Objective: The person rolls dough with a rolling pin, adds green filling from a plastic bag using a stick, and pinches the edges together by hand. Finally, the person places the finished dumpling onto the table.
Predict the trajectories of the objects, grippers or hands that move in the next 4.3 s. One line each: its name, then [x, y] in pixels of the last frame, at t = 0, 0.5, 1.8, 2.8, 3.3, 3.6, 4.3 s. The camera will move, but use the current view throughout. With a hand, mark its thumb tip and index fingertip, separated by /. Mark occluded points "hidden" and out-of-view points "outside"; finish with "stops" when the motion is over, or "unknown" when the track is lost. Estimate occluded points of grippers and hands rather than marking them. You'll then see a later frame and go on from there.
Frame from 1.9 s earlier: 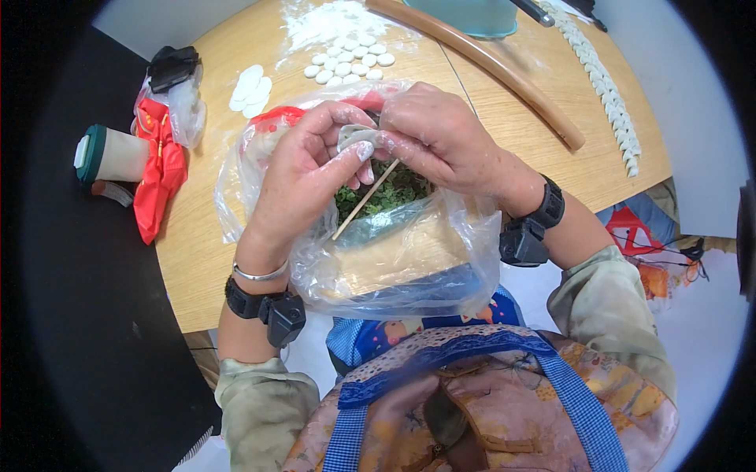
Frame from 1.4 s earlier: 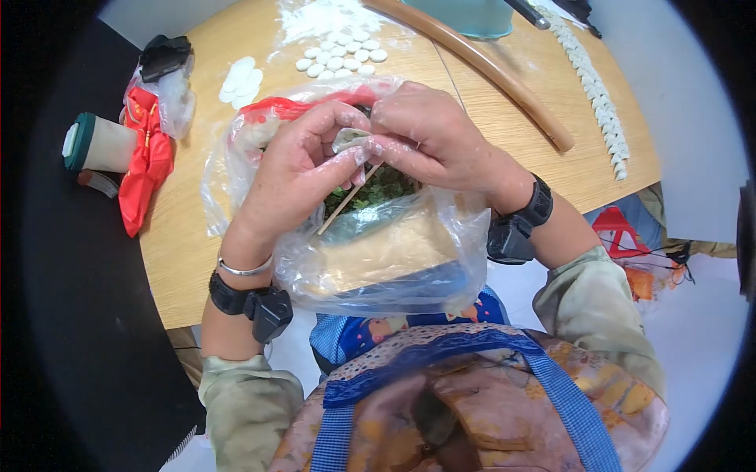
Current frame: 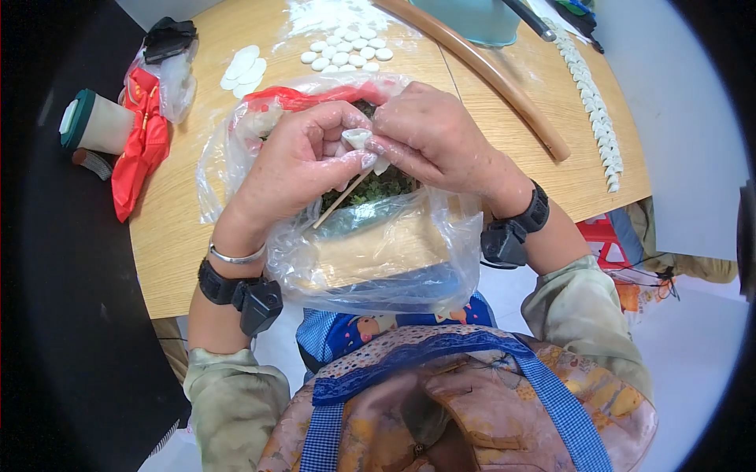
white dumpling: [360, 142] [366, 137] [377, 155] [378, 156] [376, 154] [372, 145] [369, 142]
left hand: [366, 160]/[371, 136] [367, 156]/[378, 128] [373, 160]/[378, 140] [368, 159]/[380, 139] [365, 156]/[376, 138] [365, 143]/[372, 129] [364, 138]/[375, 115]
right hand: [372, 152]/[385, 142] [372, 162]/[391, 144] [374, 133]/[383, 140] [374, 133]/[383, 132] [373, 133]/[379, 129] [376, 125]/[382, 126] [374, 129]/[378, 123]

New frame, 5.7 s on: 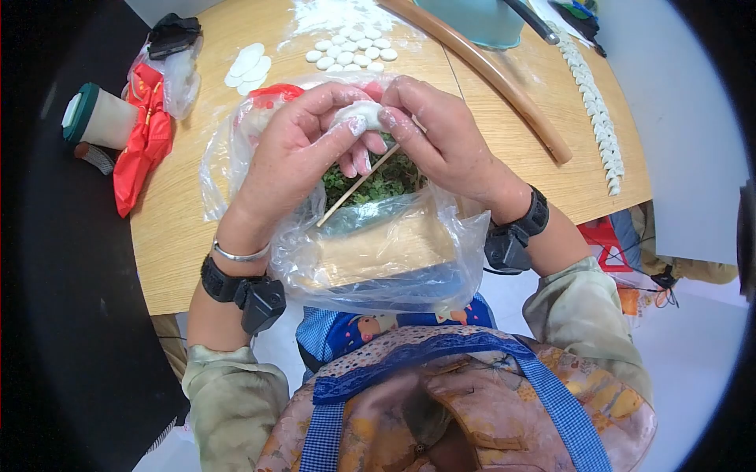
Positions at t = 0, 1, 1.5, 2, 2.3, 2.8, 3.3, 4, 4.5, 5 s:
white dumpling: [360, 117] [360, 109] [366, 109] [371, 120] [443, 94] [641, 161] [624, 183] stops
left hand: [360, 118]/[372, 105] [354, 126]/[357, 96] [356, 130]/[353, 92] [359, 141]/[353, 66] [364, 142]/[346, 56] [374, 133]/[365, 66] [374, 131]/[365, 67] [371, 135]/[364, 70] stops
right hand: [385, 115]/[386, 119] [376, 128]/[378, 111] [378, 130]/[369, 90] [383, 132]/[377, 101] [453, 111]/[452, 84] [636, 159]/[637, 154] [622, 185]/[624, 180] [625, 187]/[629, 183] [624, 183]/[625, 181] [631, 186]/[634, 181]

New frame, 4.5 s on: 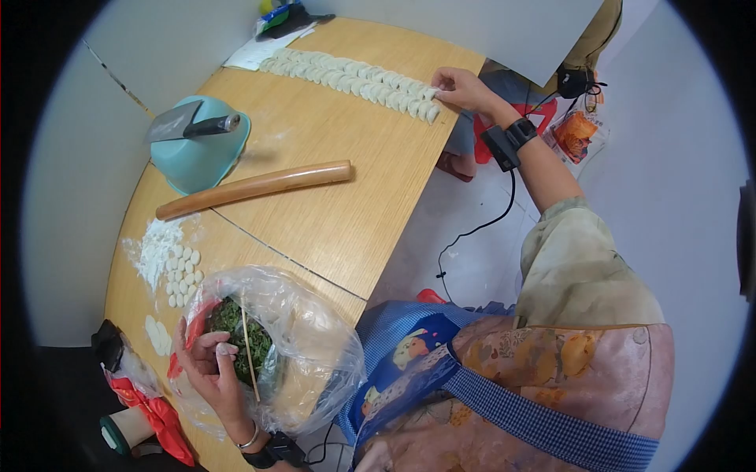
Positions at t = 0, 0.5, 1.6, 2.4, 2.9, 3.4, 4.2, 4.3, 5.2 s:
stack of round dumpling wrappers: [158, 335] [158, 335] [158, 335] [160, 338] [139, 348] [165, 348] [135, 332] [145, 289] [228, 250]
left hand: [219, 342]/[182, 318] [216, 345]/[182, 320] [208, 351]/[204, 342] [205, 354]/[197, 346] [207, 360]/[193, 353] [206, 360]/[195, 356] [208, 359]/[199, 352] [210, 359]/[200, 351] [213, 351]/[204, 341]
right hand: [433, 94]/[434, 89] [441, 87]/[438, 79] [148, 308]/[147, 301] [155, 336]/[151, 325] [134, 343]/[132, 340] [165, 343]/[155, 339] [141, 321]/[139, 313] [152, 282]/[151, 272] [231, 228]/[224, 224]

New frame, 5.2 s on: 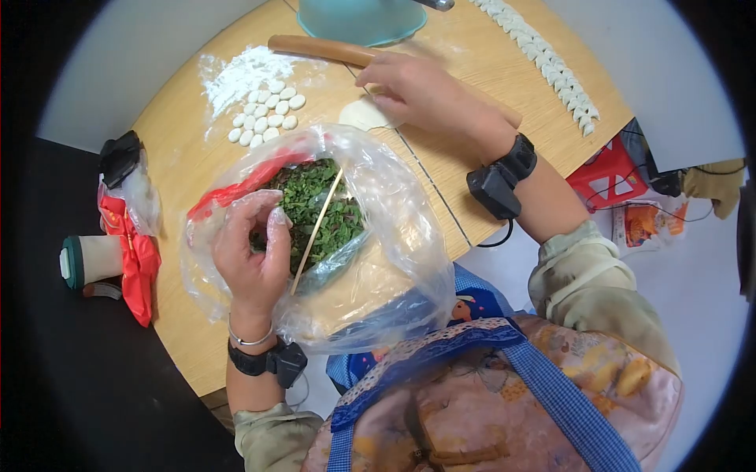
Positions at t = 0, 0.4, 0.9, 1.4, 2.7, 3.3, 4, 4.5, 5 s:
white dumpling wrapper: hidden hidden hidden hidden hidden hidden [372, 101] [304, 114] [259, 200]
left hand: [275, 213]/[273, 196] [271, 214]/[270, 196] [271, 213]/[270, 196] [274, 213]/[273, 195] [272, 212]/[271, 195] [274, 212]/[273, 194] [275, 212]/[274, 195] [235, 196]/[298, 190] [250, 202]/[274, 197]
right hand: [376, 95]/[369, 87] [367, 103]/[365, 101] [365, 96]/[366, 93] [396, 116]/[397, 105] [399, 105]/[405, 100] [391, 101]/[396, 100] [385, 90]/[389, 86] [301, 114]/[303, 103] [297, 188]/[292, 181]

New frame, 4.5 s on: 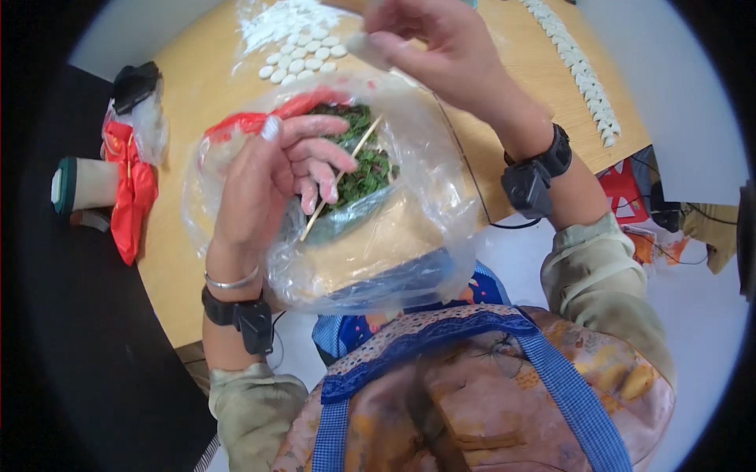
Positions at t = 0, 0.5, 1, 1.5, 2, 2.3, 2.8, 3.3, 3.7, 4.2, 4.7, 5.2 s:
white dumpling wrapper: [367, 48] [292, 128] [300, 137] [302, 134] [318, 147] [312, 142] [314, 141] [320, 147] [306, 136] [303, 139] [309, 136] [305, 120]
pinch of chopped green filling: hidden hidden hidden [338, 113] [317, 144] [311, 135] [310, 138] [318, 143] [305, 133] [306, 137] [305, 129] hidden
left hand: [272, 114]/[337, 126] [283, 128]/[309, 129] [289, 135]/[298, 119] [287, 132]/[310, 106] [305, 141]/[327, 113] [303, 133]/[324, 108] [292, 138]/[316, 114] [300, 133]/[324, 114] [292, 126]/[311, 107] [298, 134]/[316, 109] [306, 132]/[321, 109] [296, 125]/[313, 101]
right hand: [365, 47]/[370, 38] [339, 121]/[335, 114] [356, 129]/[344, 116] [344, 111]/[338, 103] [328, 142]/[314, 129] [333, 136]/[315, 117] [335, 138]/[325, 122] [335, 139]/[329, 126] [336, 144]/[325, 123] [324, 154]/[326, 136] [332, 132]/[334, 117] [341, 130]/[336, 105]

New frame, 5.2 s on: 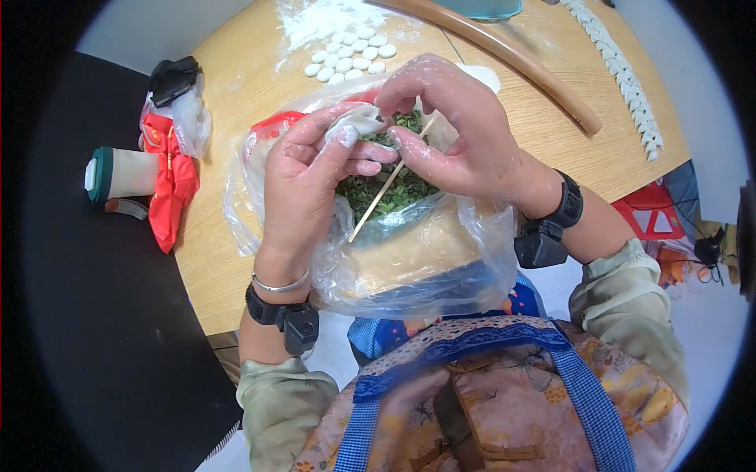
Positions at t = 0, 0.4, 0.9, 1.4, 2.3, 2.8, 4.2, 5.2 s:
white dumpling wrapper: [357, 123] [352, 122] [351, 124] [355, 135] [370, 147] [370, 149] [369, 152] [376, 145]
left hand: [348, 128]/[364, 103] [343, 125]/[361, 102] [338, 125]/[359, 104] [343, 131]/[358, 116] [363, 148]/[370, 129] [368, 149]/[368, 129] [384, 168]/[379, 130] [390, 166]/[394, 143]
right hand: [395, 135]/[391, 110] [402, 144]/[391, 113] [399, 139]/[399, 106] [379, 172]/[416, 144] [383, 179]/[429, 148] [387, 177]/[412, 152] [396, 168]/[372, 142] [391, 174]/[405, 152]

